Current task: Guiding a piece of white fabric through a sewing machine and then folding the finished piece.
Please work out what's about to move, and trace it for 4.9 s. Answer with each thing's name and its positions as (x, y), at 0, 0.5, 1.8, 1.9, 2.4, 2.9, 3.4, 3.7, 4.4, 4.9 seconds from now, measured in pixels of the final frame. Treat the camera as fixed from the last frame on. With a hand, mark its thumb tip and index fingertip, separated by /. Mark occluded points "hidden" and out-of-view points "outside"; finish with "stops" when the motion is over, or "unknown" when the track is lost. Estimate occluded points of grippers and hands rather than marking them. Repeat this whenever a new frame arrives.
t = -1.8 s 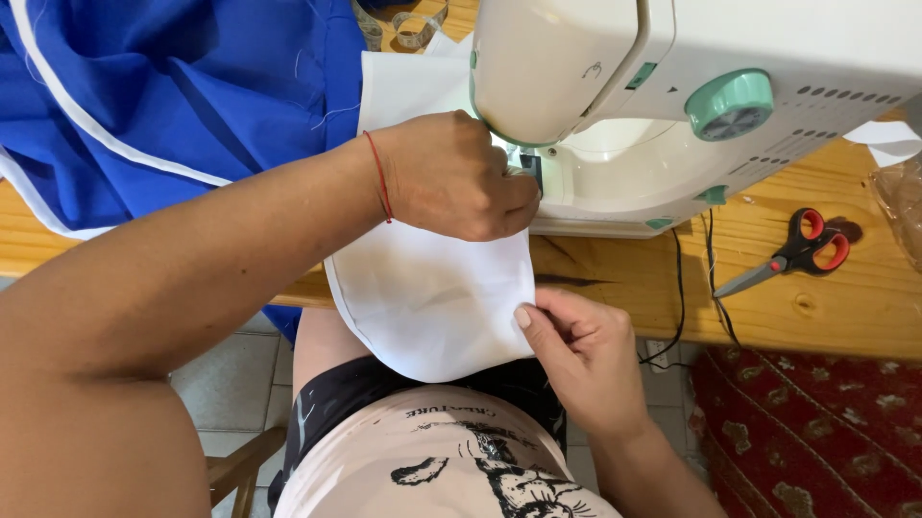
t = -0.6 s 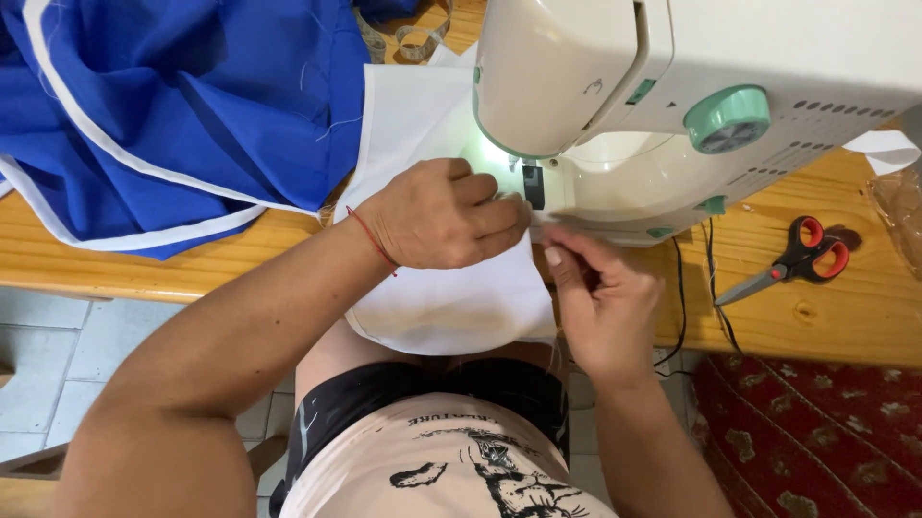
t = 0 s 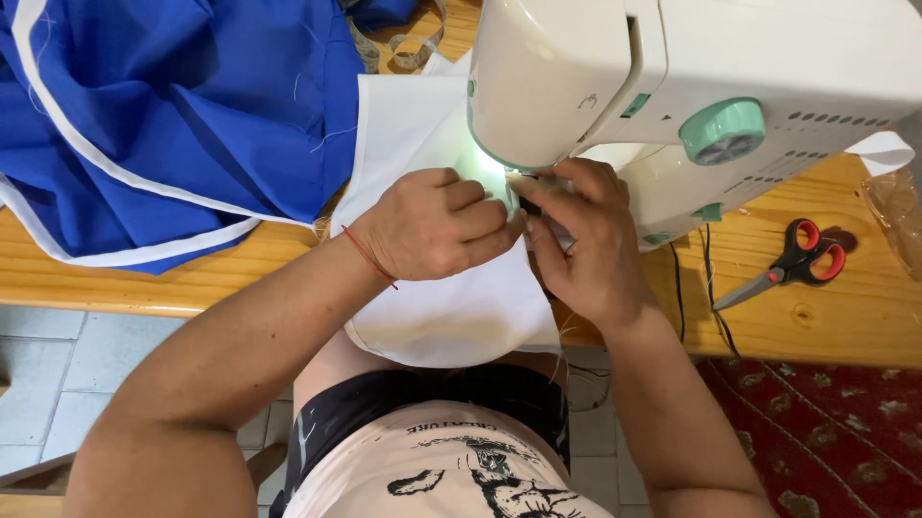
white fabric piece: (449, 262) (445, 258) (436, 252) (437, 251) (441, 243) (442, 242) (443, 245) (445, 265) (445, 272) (444, 272)
left hand: (517, 227)/(503, 231) (516, 231)/(498, 233) (444, 256)/(503, 188) (444, 262)/(502, 190) (455, 273)/(466, 172) (459, 271)/(489, 154) (475, 238)/(484, 228) (515, 229)/(519, 231) (510, 218)/(489, 234) (532, 270)/(501, 263)
right hand: (538, 214)/(521, 189) (520, 219)/(508, 203) (519, 215)/(500, 220) (518, 216)/(500, 221) (528, 212)/(503, 217) (525, 208)/(505, 209) (544, 278)/(541, 246) (549, 297)/(532, 314) (531, 314)/(536, 290) (528, 330)/(538, 282)

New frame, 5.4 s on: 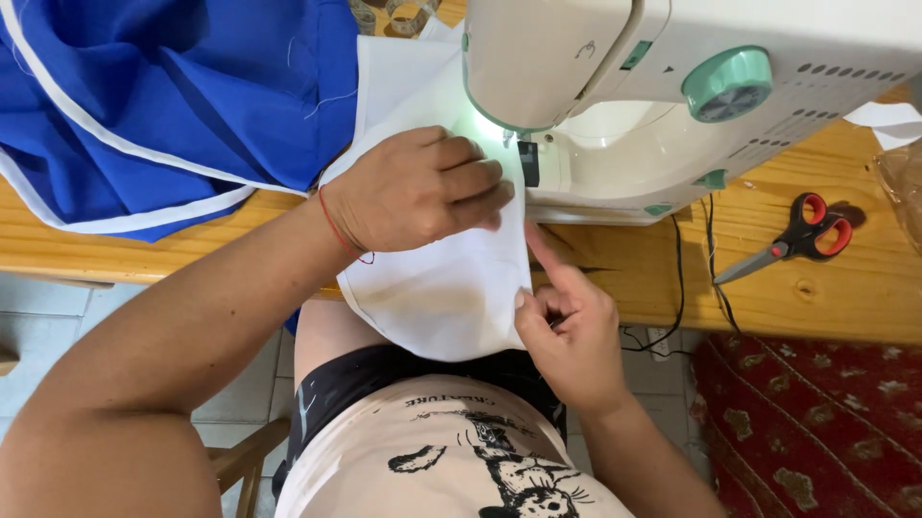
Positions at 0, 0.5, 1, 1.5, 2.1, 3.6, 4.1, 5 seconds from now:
white fabric piece: (435, 248) (432, 239) (431, 240) (430, 234) (431, 228) (428, 219) (434, 232) (426, 229)
left hand: (509, 221)/(493, 194) (487, 242)/(506, 180) (450, 243)/(512, 167) (452, 237)/(514, 160) (451, 220)/(512, 155) (463, 214)/(503, 151) (505, 171)/(481, 187) (489, 227)/(511, 162)
right hand: (527, 300)/(530, 233) (517, 297)/(515, 210) (514, 303)/(510, 215) (520, 298)/(514, 215) (514, 289)/(512, 209) (503, 271)/(529, 201) (517, 278)/(526, 223) (514, 281)/(514, 209)

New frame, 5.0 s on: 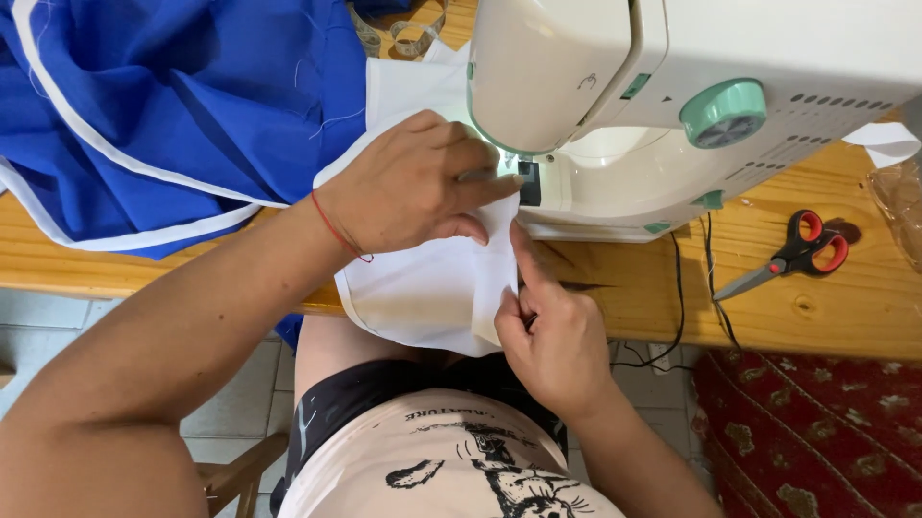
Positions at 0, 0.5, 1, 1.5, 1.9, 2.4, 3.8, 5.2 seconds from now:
left hand: (492, 246)/(513, 183) (451, 251)/(512, 179) (452, 248)/(518, 178) (444, 249)/(511, 178) (444, 252)/(514, 178) (438, 249)/(511, 179) (495, 184)/(518, 191) (493, 246)/(513, 187)

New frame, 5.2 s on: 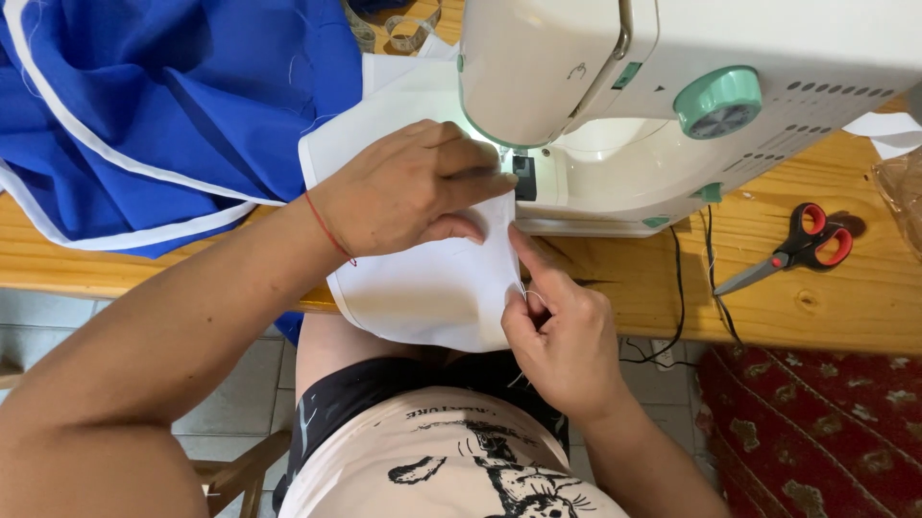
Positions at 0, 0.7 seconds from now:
left hand: (490, 242)/(510, 182) (464, 247)/(509, 176)

